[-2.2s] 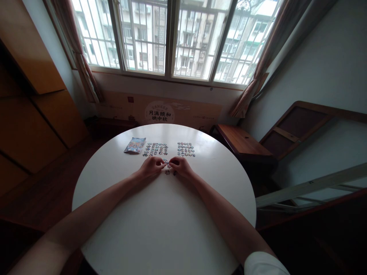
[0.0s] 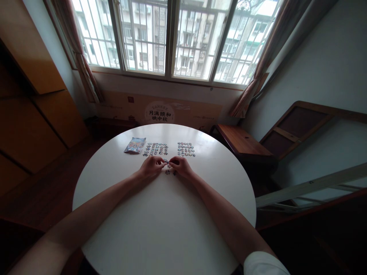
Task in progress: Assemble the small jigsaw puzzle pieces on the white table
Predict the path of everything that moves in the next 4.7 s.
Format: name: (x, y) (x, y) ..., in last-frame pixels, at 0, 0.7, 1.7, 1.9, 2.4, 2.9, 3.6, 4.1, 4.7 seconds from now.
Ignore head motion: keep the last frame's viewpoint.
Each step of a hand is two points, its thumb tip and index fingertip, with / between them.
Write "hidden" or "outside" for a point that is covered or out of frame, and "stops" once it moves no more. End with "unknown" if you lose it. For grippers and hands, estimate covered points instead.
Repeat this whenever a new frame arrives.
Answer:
small jigsaw piece: (165, 163) (154, 153) (157, 158) stops
left hand: (167, 164)/(165, 165) (154, 155)/(153, 153) (155, 158)/(155, 158) (155, 157)/(155, 158) (154, 157)/(155, 157) (154, 156)/(155, 157) (165, 165)/(166, 164) stops

